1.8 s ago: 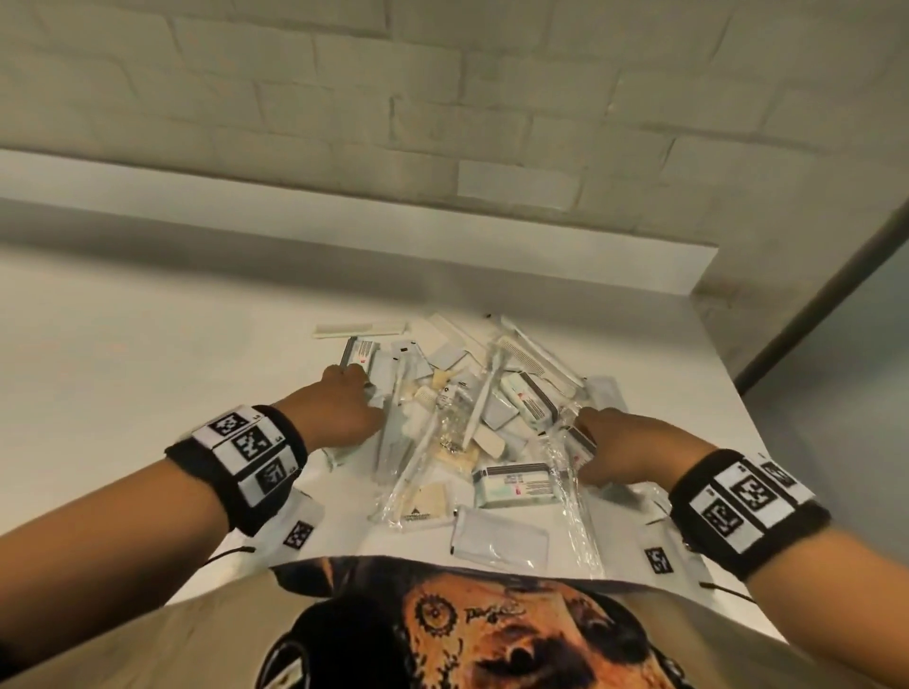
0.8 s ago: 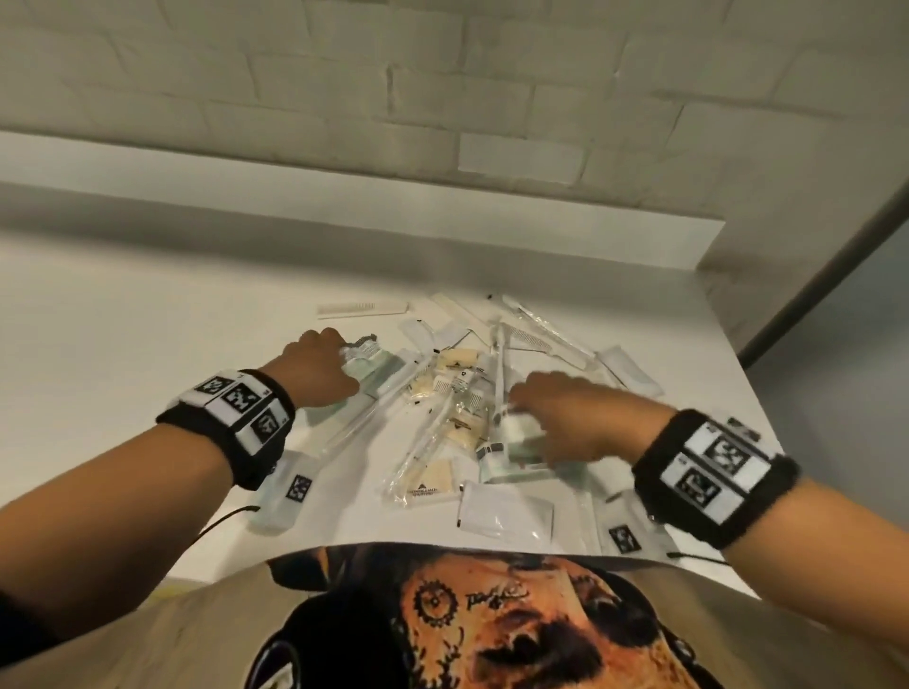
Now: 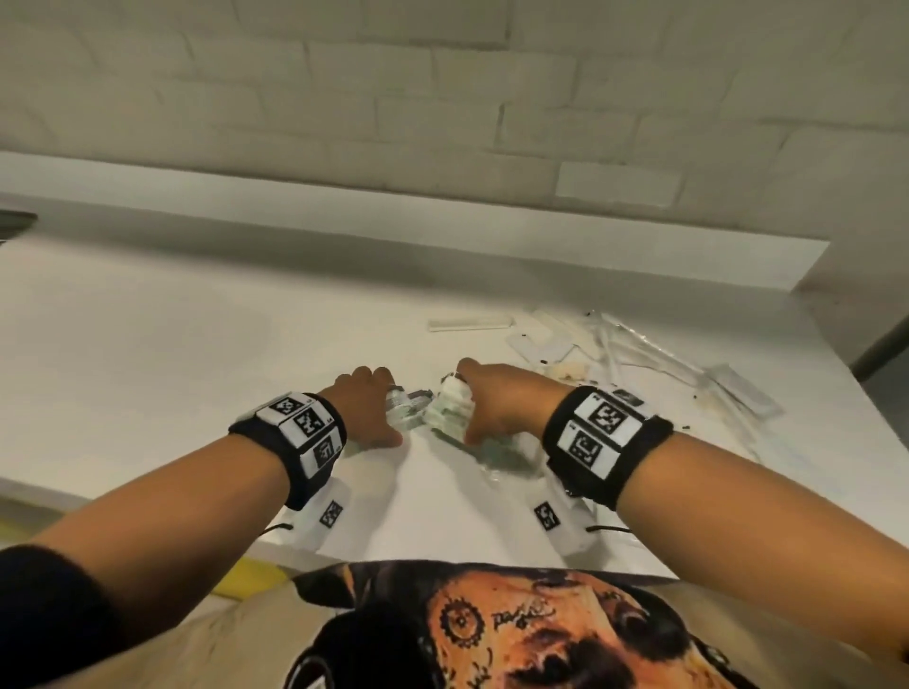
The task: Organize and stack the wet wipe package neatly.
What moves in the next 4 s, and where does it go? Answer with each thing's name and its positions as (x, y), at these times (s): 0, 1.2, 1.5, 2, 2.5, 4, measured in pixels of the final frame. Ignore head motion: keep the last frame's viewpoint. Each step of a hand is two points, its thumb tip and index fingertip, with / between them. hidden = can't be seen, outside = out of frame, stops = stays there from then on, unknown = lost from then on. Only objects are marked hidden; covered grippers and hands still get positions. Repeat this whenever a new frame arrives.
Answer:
teal wet wipe pack: (406, 408) (360, 386) (363, 412) (375, 428) stops
teal wet wipe pack: (449, 420) (425, 417) (424, 371) (388, 398) (395, 398) (406, 401)
teal wet wipe pack: (453, 402) hidden hidden (491, 380) (432, 340) (401, 370)
left hand: (404, 442)/(389, 385) (345, 378)/(354, 373) (349, 405)/(359, 385) (362, 415)/(369, 389) (366, 393)/(373, 391) (380, 380)/(402, 380)
right hand: (480, 439)/(463, 384) (424, 406)/(437, 396) (435, 387)/(440, 367) (472, 341)/(483, 317) (435, 338)/(448, 335) (413, 343)/(410, 339)

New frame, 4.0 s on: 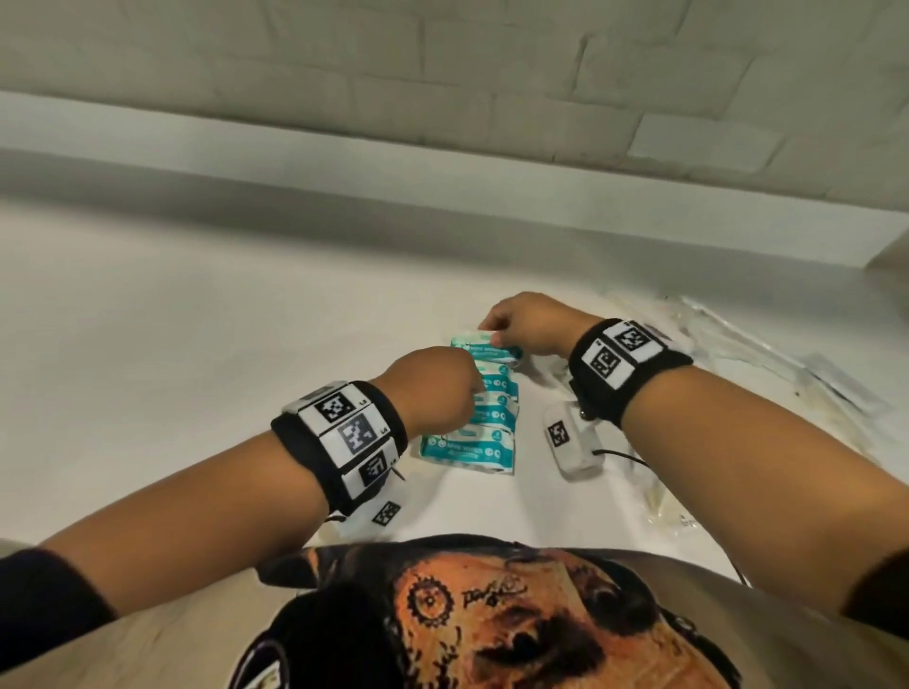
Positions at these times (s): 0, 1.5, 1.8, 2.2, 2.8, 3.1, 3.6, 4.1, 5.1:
teal wet wipe pack: (469, 450) (469, 450) (469, 450) (469, 450) (474, 451) (483, 451) (498, 368) (509, 286) (497, 283)
teal wet wipe pack: (491, 412) (491, 413) (491, 413) (491, 413) (489, 412) (491, 413) (503, 343) (512, 270) (499, 262)
teal wet wipe pack: (493, 379) (498, 381) (497, 381) (500, 383) (498, 383) (497, 382) (504, 315) (514, 248) (502, 245)
teal wet wipe pack: (484, 349) (500, 350) (497, 349) (501, 350) (486, 350) (475, 349) (491, 288) (497, 226) (503, 230)
teal wet wipe pack: hidden (477, 323) (484, 321) (483, 322) (486, 323) (472, 323) (484, 267) (494, 210) (504, 215)
left hand: (466, 390)/(483, 386) (480, 383)/(498, 362) (480, 382)/(499, 353) (481, 382)/(498, 359) (488, 434)/(498, 365) (474, 457)/(496, 374) (493, 374)/(506, 307) (502, 294)/(507, 256) (474, 168)/(493, 210)
right hand: (491, 340)/(482, 334) (492, 330)/(480, 305) (532, 311)/(531, 312) (512, 320)/(488, 320) (569, 321)/(569, 326) (493, 356)/(487, 340) (510, 285)/(509, 292) (514, 231)/(510, 236) (540, 193)/(532, 228)

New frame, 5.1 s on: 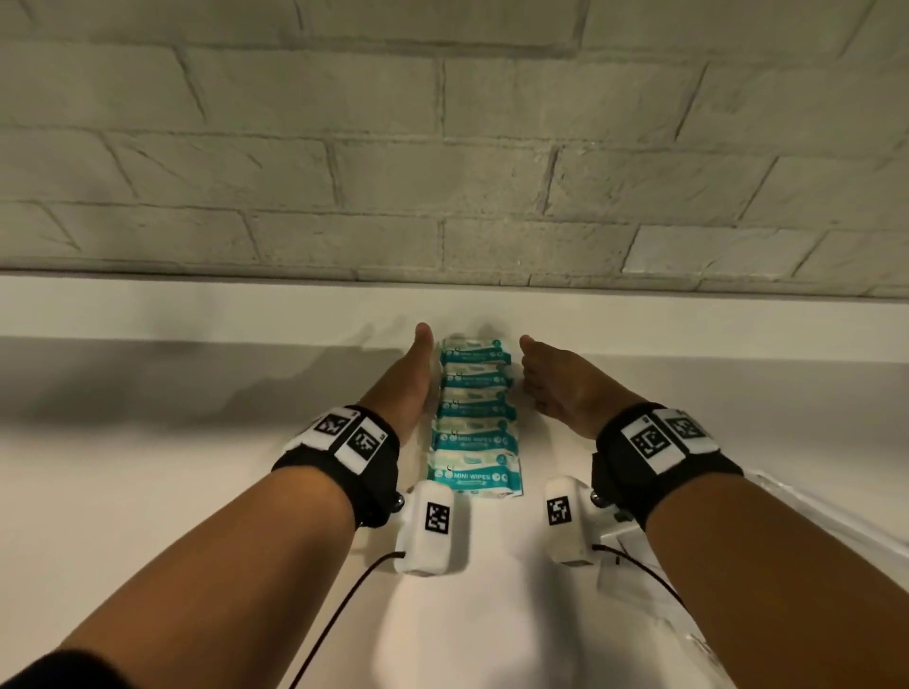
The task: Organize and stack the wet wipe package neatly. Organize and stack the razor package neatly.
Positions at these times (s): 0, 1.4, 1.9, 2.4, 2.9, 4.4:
left hand: (427, 319)/(460, 361) (460, 398)/(479, 415) outside/(636, 576) outside outside outside
right hand: (519, 340)/(513, 373) (555, 502)/(535, 436) outside outside (901, 664)/(889, 661) outside

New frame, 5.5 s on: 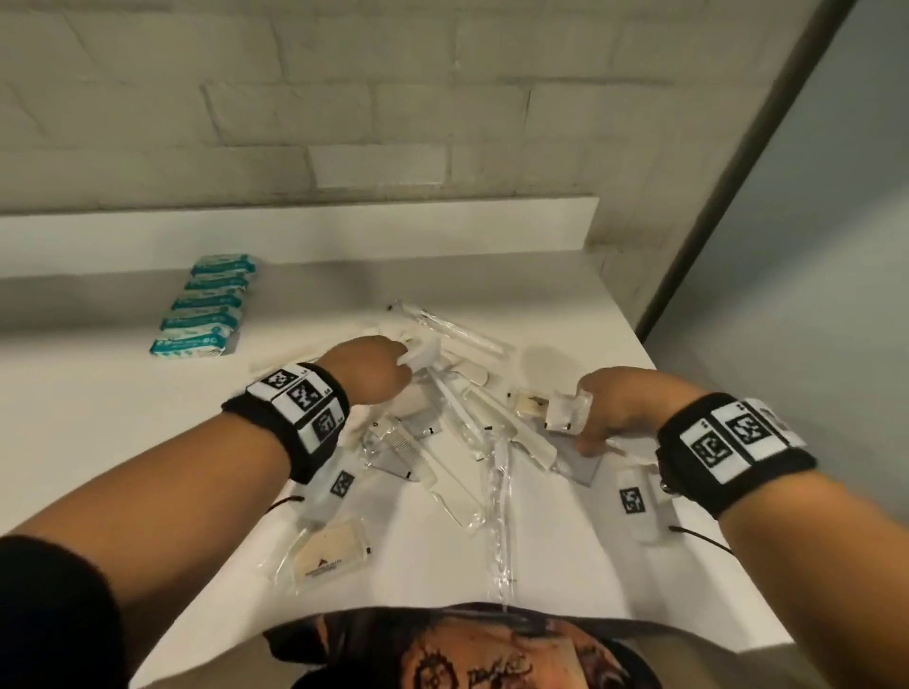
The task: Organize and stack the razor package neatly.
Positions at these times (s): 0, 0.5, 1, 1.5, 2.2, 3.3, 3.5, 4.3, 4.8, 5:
bunch of white sachets: (565, 412) (535, 428) (529, 351) (428, 348) (253, 326) (176, 299) (206, 275) (168, 286) (215, 275) (210, 289)
left hand: (408, 367)/(401, 373) (421, 410)/(403, 381) (418, 427)/(396, 400) (422, 328)/(420, 309) (239, 311)/(272, 303) (194, 307)/(219, 288) (215, 301)/(228, 272) (177, 275)/(190, 257) (213, 298)/(211, 267) (208, 326)/(207, 301)
right hand: (582, 452)/(584, 413) (556, 471)/(553, 421) (529, 377)/(537, 361) (432, 339)/(427, 320) (274, 344)/(285, 304) (265, 260)/(287, 227) (230, 277)/(279, 240) (262, 332)/(208, 336) (235, 280)/(254, 246) (249, 298)/(246, 282)

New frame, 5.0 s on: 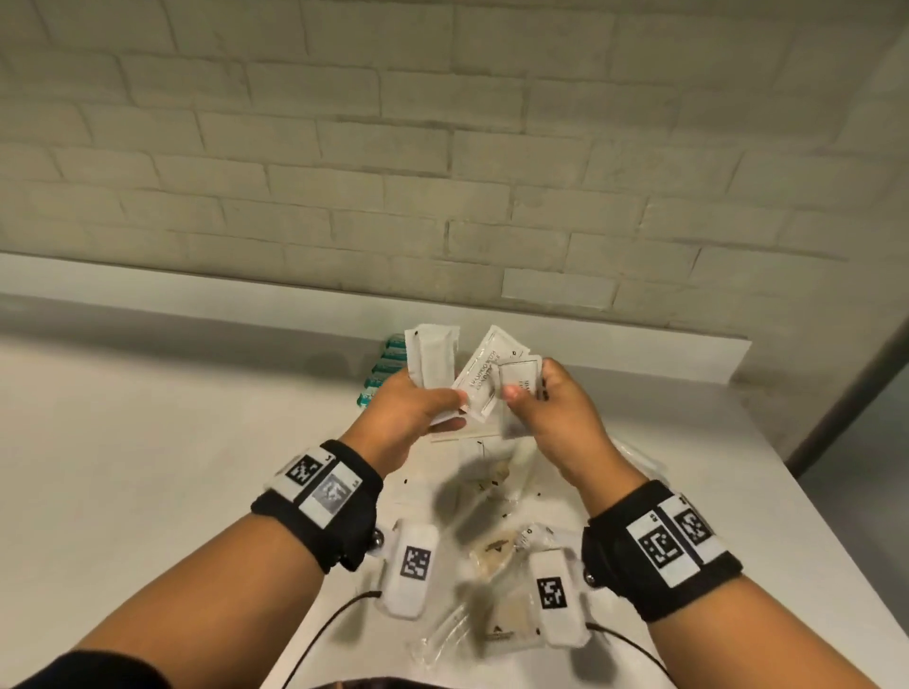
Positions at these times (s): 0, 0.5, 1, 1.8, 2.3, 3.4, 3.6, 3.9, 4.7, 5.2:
bunch of white sachets: (476, 371) (479, 395) (458, 387) (469, 393) (496, 393) (487, 418) (534, 409) (544, 403) (459, 406) (458, 410)
left hand: (467, 397)/(467, 379) (451, 393)/(467, 386) (464, 382)/(468, 365) (468, 421)/(467, 406) (466, 384)/(471, 374) (416, 328)/(455, 358) (449, 383)/(446, 386) (453, 437)/(442, 388) (456, 366)/(485, 375) (452, 340)/(497, 380)
right hand: (503, 383)/(504, 371) (510, 412)/(514, 361) (500, 416)/(471, 406) (483, 427)/(476, 397) (498, 392)/(500, 360) (464, 423)/(476, 380) (511, 400)/(517, 371) (518, 391)/(524, 363) (460, 375)/(447, 377) (460, 457)/(472, 318)

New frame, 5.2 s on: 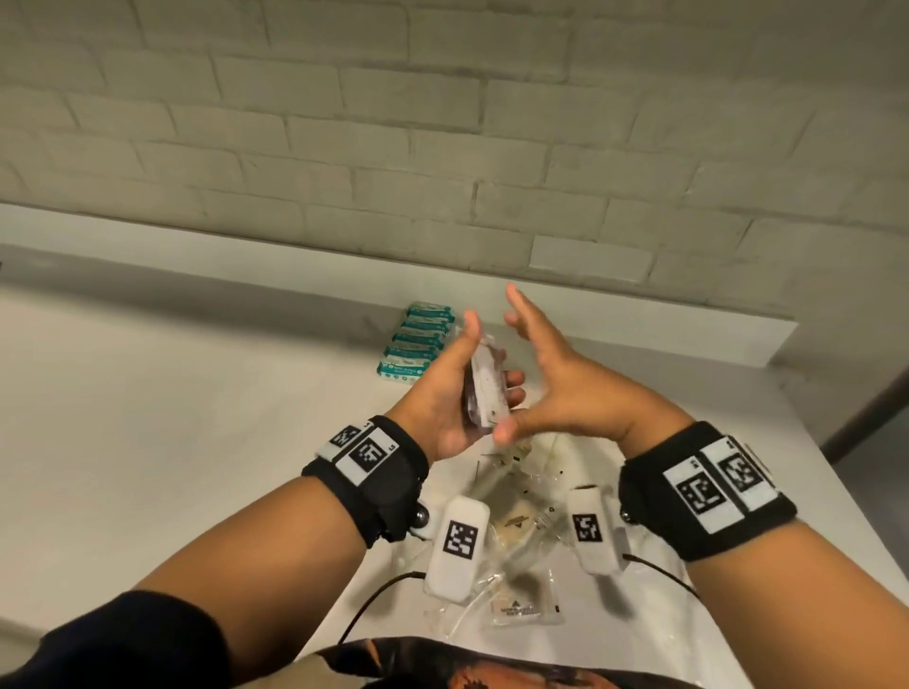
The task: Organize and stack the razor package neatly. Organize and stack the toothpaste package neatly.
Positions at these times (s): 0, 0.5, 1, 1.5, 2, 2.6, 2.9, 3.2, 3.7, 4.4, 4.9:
bunch of white sachets: (486, 385) (499, 381) (494, 354) (505, 336) (509, 354) (505, 327) stops
flat translucent packet: hidden hidden hidden (440, 486) (440, 486) (440, 486) (440, 486) (440, 486) (437, 481) (433, 473) (445, 468)
left hand: (483, 310)/(526, 355) (515, 367)/(527, 373) (506, 338)/(515, 322) (504, 316)/(491, 319) (495, 359)/(490, 332) (484, 335)/(481, 317) (480, 323)/(472, 314) (485, 319)/(472, 308) (491, 438)/(497, 428) (447, 490)/(436, 450) (457, 470)/(433, 451)
right hand: (487, 435)/(504, 288) (485, 436)/(486, 294) (495, 360)/(487, 376) (515, 335)/(519, 342) (526, 377)/(527, 338) (522, 343)/(519, 313) (538, 329)/(533, 323) (551, 337)/(544, 323) (557, 427)/(545, 435) (568, 462)/(577, 459) (636, 519)/(605, 504)

